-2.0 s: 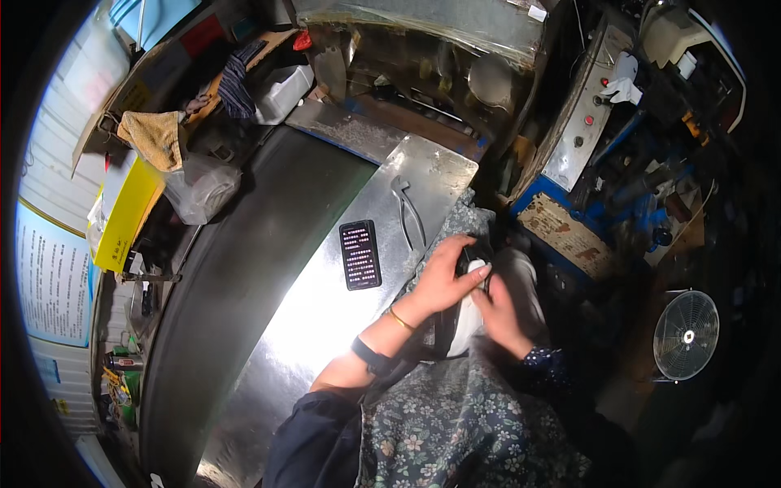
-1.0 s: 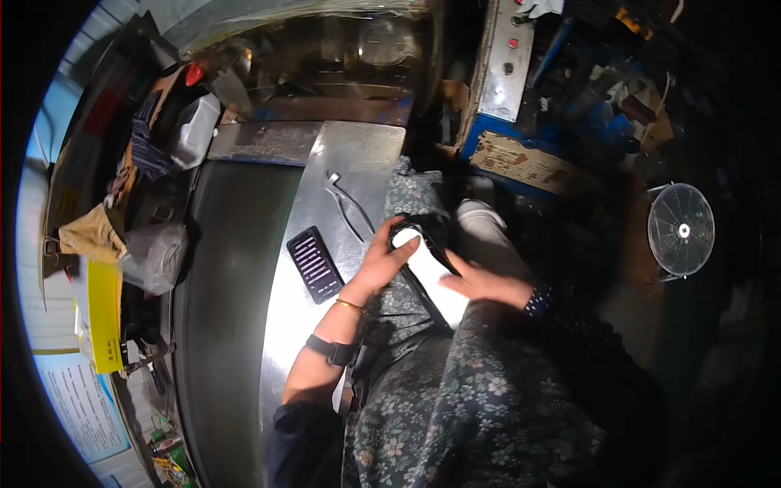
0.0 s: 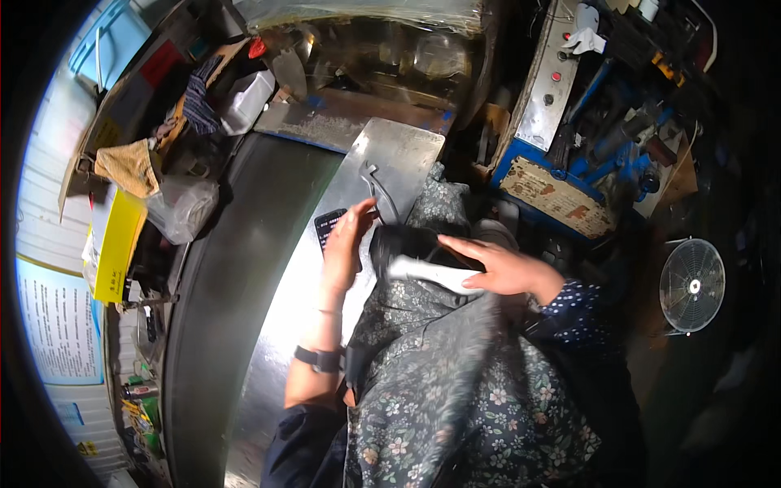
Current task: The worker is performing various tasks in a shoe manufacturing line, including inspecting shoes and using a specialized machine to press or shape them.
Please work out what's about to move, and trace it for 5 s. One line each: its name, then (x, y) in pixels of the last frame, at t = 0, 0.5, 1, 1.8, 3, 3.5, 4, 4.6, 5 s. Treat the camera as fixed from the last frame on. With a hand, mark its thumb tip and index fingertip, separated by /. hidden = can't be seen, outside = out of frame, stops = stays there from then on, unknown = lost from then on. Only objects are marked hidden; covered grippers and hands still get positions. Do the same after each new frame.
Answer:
black shoe with white insole on a green last: (430, 260) (469, 313) (465, 314) (468, 321) (469, 303) (457, 303) (457, 254) (689, 119) (670, 102)
metal pliers: (379, 192) (379, 192) (391, 181) (520, 307) (503, 281) (390, 173) stops
left hand: (359, 210)/(377, 199) (475, 311)/(469, 296) (475, 309)/(470, 291) (480, 316)/(478, 292) (440, 330)/(449, 291) (420, 346)/(433, 296) (425, 210)/(423, 205) (428, 292)/(433, 281) (430, 289)/(434, 278)
right hand: (468, 285)/(447, 237) (468, 279)/(468, 279) (402, 203)/(404, 200) (525, 327)/(532, 327) (513, 304)/(524, 305) (417, 195)/(418, 188) (482, 303)/(482, 254) (678, 144)/(694, 132) (661, 134)/(670, 110)

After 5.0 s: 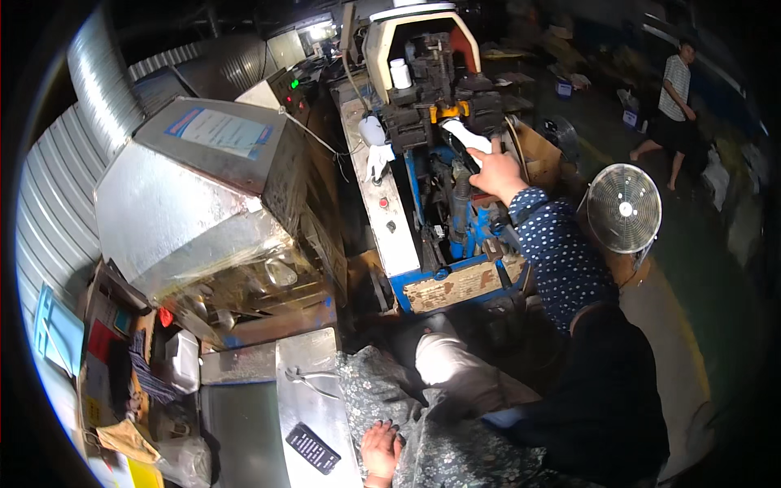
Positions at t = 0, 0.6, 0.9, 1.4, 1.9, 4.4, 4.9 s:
black shoe with white insole on a green last: (465, 143) (469, 143) (471, 144) (457, 125) (456, 118) hidden (411, 237)
left hand: (398, 440)/(395, 431) (397, 438)/(386, 421) (397, 426)/(381, 407) (414, 389)/(400, 363) (399, 391)/(372, 369) unknown
right hand: (478, 177)/(470, 149) (469, 180)/(471, 152) (468, 180)/(469, 154) (455, 149)/(454, 134) (450, 138)/(452, 126) unknown

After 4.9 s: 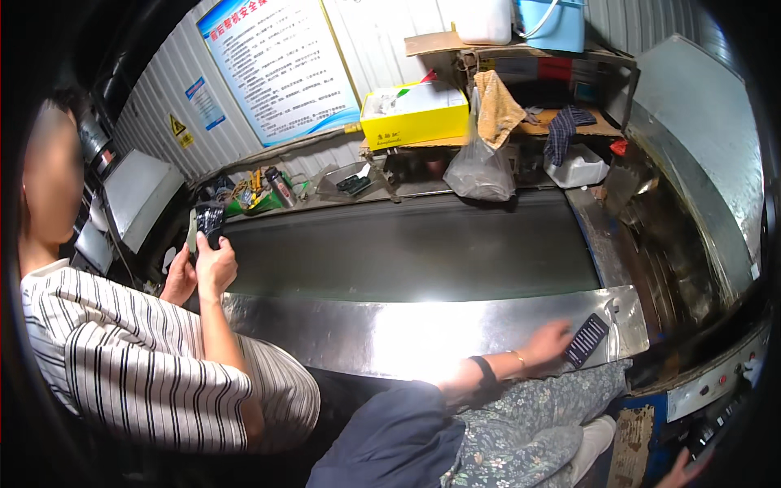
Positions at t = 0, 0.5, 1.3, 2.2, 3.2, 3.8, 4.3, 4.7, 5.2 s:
black shoe with white insole on a green last: (714, 429) (558, 375) (561, 410) (598, 371) (483, 355) (484, 352) (620, 318) hidden hidden
left hand: (571, 339)/(571, 326) (570, 322)/(592, 344) (589, 351)/(601, 366) (584, 344)/(585, 354) (469, 384)/(471, 354) (478, 378)/(479, 348) (486, 362)/(480, 339) (486, 360)/(481, 338) unknown
right hand: (680, 442)/(703, 429) (614, 366)/(619, 338) (620, 359)/(602, 347) (606, 390)/(621, 343) (492, 390)/(511, 362) (496, 386)/(514, 363) (633, 342)/(625, 336) (633, 318)/(647, 310) (572, 364)/(572, 359)

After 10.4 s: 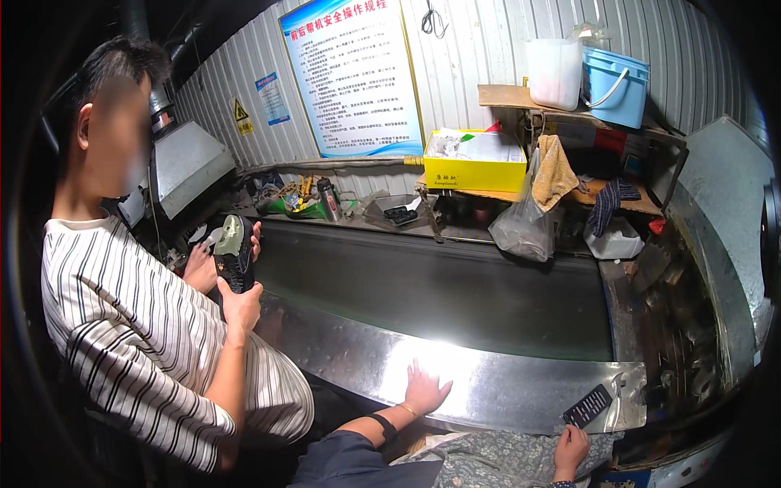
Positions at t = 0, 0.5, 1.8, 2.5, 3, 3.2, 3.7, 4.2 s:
right hand: (567, 432)/(570, 429) (568, 428)/(568, 425) (480, 417)/(478, 415) (481, 417)/(478, 414) (481, 418)/(478, 415) (481, 419)/(479, 415) (482, 419)/(479, 415) (504, 443)/(501, 437)

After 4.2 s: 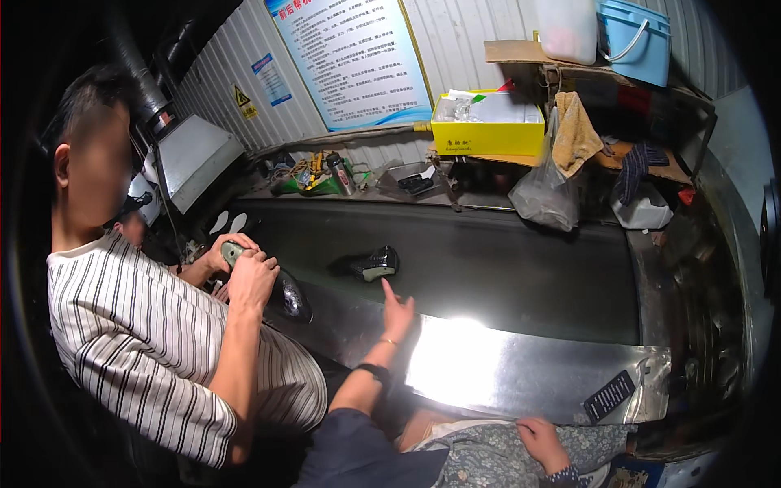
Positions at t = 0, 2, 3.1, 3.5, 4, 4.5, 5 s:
left hand: (412, 300)/(381, 280) (460, 328)/(452, 313) (462, 328)/(453, 314) (459, 326)/(449, 307) (283, 224)/(242, 235) (448, 335)/(435, 312) unknown

